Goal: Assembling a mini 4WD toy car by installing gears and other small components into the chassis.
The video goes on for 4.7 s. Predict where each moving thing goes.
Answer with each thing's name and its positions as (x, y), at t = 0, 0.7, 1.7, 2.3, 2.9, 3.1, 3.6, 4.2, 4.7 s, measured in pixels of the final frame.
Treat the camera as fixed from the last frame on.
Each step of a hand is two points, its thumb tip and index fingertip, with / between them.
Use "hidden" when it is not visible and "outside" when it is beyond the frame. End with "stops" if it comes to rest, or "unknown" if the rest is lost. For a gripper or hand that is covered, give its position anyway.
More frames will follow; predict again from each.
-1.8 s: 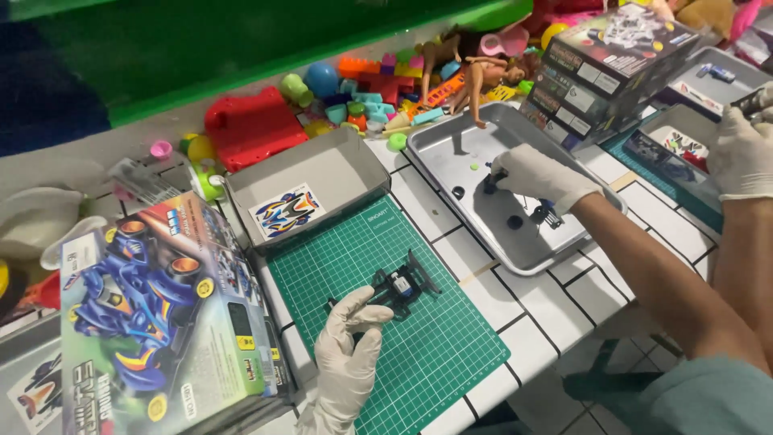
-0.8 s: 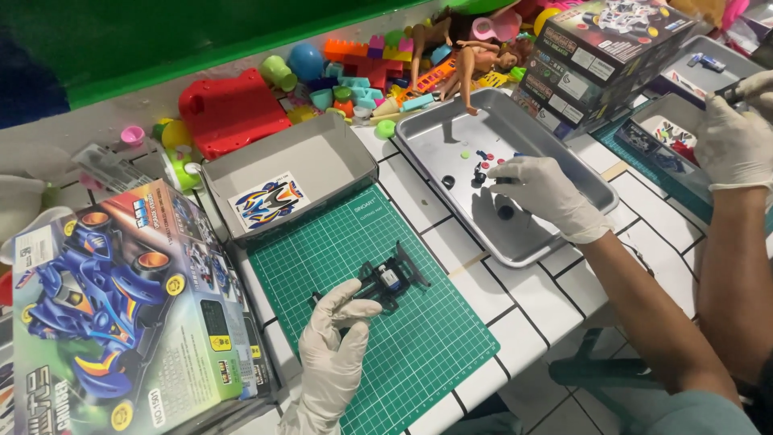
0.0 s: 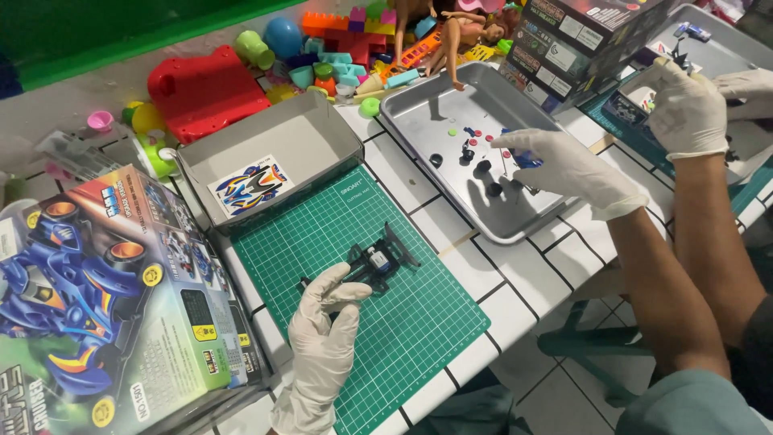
right hand: (523, 176)/(491, 143) (471, 166)/(467, 151) (442, 165)/(437, 155) (446, 162)/(432, 155) (449, 160)/(440, 158) (446, 160)/(448, 163) (463, 170)/(455, 175) (455, 166)/(440, 167) (453, 169)/(444, 169)

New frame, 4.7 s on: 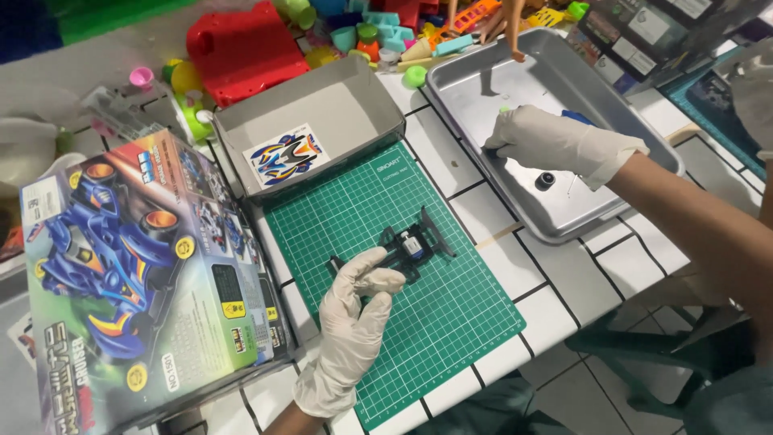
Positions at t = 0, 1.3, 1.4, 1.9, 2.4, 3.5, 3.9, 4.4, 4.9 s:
black toy wheel: (493, 151) (377, 280) (377, 280) (385, 287) (375, 277) (416, 280) (409, 272) (379, 275) (393, 278)
left hand: (388, 291)/(380, 253) (379, 285)/(363, 266) (381, 283)/(365, 265) (406, 289)/(381, 278) (393, 282)/(358, 256) (402, 305)/(375, 286) (401, 304)/(374, 282) (385, 288)/(350, 262) (392, 289)/(356, 259)
right hand: (501, 150)/(490, 149) (421, 262)/(399, 262) (427, 263)/(403, 266) (397, 278)/(398, 270) (422, 259)/(414, 247) (398, 287)/(390, 263) (392, 284)/(392, 238) (398, 272)/(387, 238) (398, 289)/(392, 268)

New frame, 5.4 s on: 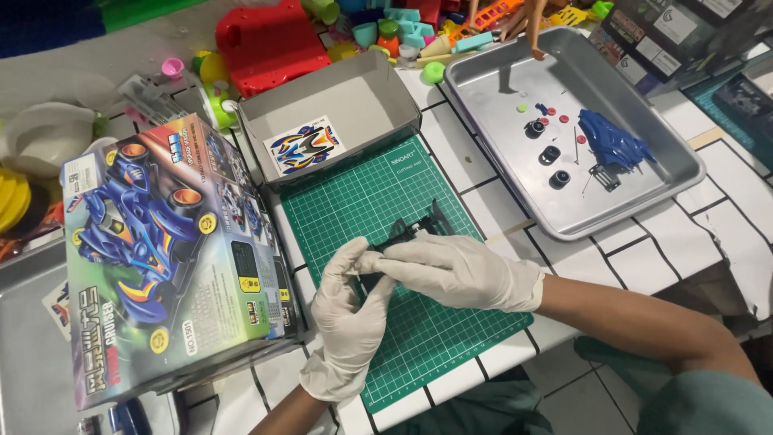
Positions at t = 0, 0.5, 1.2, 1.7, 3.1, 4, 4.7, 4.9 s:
thin metal axle: (587, 184) hidden hidden hidden hidden hidden hidden (395, 252)
left hand: (393, 275)/(360, 241) (406, 279)/(364, 231) (391, 270)/(342, 223) (387, 271)/(349, 230) (390, 272)/(341, 226) (404, 274)/(353, 227) (391, 270)/(386, 259) (383, 267)/(383, 254)
right hand: (398, 273)/(379, 262) (557, 169)/(530, 139) (604, 171)/(594, 162) (623, 169)/(605, 170) (584, 185)/(590, 200) (573, 177)/(553, 145) (377, 275)/(360, 253) (409, 255)/(395, 252)

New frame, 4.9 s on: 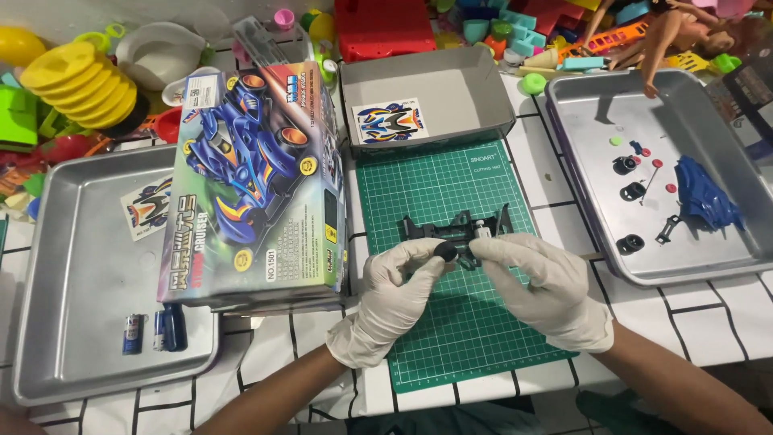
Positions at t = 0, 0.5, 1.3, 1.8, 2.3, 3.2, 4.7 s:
black toy wheel: (446, 251) (441, 249) (440, 255) (443, 258) (452, 263) (464, 258) (508, 281)
thin metal axle: (471, 245) (453, 256) (453, 252) (456, 260) (459, 268) hidden (522, 245)
left hand: (451, 257)/(454, 244) (447, 257)/(445, 240) (442, 265)/(437, 252) (445, 270)/(436, 260) (450, 275)/(440, 270) (464, 272)/(455, 263) (499, 288)/(497, 271)
right hand: (486, 252)/(475, 245) (475, 260)/(457, 245) (467, 256)/(457, 242) (465, 276)/(450, 259) (471, 276)/(445, 254) (480, 280)/(471, 248) (499, 300)/(510, 263)

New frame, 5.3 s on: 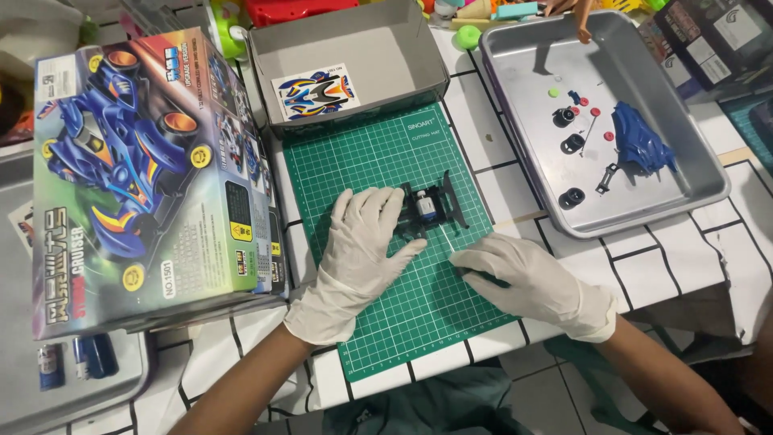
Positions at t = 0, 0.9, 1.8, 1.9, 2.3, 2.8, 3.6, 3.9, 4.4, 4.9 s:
black toy wheel: (463, 269) (468, 261) (453, 241) (449, 240) (449, 240) (449, 240) (441, 232) (439, 233) (446, 237) (446, 243)
thin metal axle: (451, 242) (448, 228) (439, 214) stops
small light green gear: (554, 92) (554, 92) (554, 92) (554, 92) (554, 92) (507, 127) (421, 191) (417, 189) hidden hidden
left hand: (428, 248)/(402, 193) (429, 247)/(401, 196) (429, 249)/(402, 198) (429, 250)/(402, 198) (435, 252)/(407, 194) (455, 257)/(419, 187) (444, 249)/(439, 234) (444, 251)/(436, 237) (435, 241)/(421, 180) (438, 256)/(428, 175)
right hand: (466, 277)/(459, 264) (469, 266)/(458, 252) (460, 240)/(454, 227) (461, 243)/(446, 220) (582, 148)/(571, 125) (581, 93)/(560, 101) (428, 189)/(421, 188) (427, 191)/(419, 188) (459, 237)/(448, 220) (452, 250)/(444, 232)

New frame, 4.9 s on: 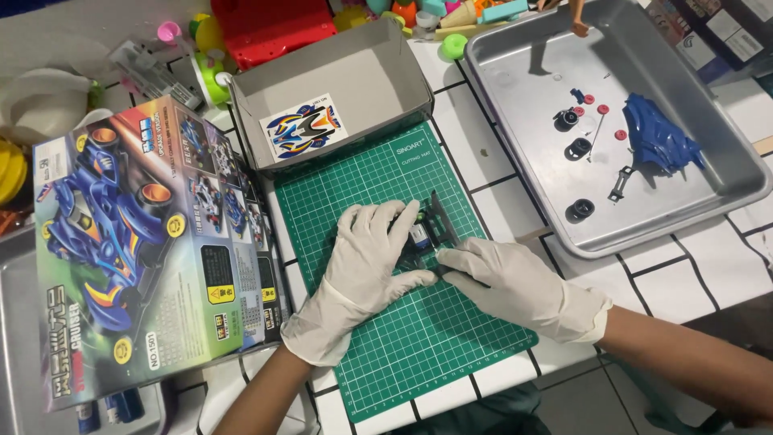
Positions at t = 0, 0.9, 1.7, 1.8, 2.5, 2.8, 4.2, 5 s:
black toy car chassis with motor: (403, 239) (406, 241) (401, 241) (400, 241) (398, 249) (398, 249) (406, 271) (403, 258)
black toy wheel: (444, 268) (447, 269) (447, 259) (447, 259) (450, 248) (448, 249) (432, 300) hidden
thin metal axle: (432, 240) (433, 241) (432, 238) (432, 238) (425, 229) (422, 230) (429, 272) (427, 256)
small light green gear: hidden hidden (419, 214) (419, 214) hidden hidden (427, 253) (421, 241)
left hand: (435, 285)/(417, 203) (430, 282)/(421, 204) (435, 282)/(416, 207) (436, 282)/(417, 208) (426, 269)/(399, 219) (426, 268)/(399, 219) (436, 312)/(423, 244) (431, 275)/(411, 231)
right hand: (452, 276)/(442, 257) (451, 272)/(454, 267) (453, 264)/(446, 254) (459, 262)/(445, 253) (447, 265)/(457, 234) (450, 259)/(456, 236) (438, 309)/(426, 241) (478, 267)/(465, 211)

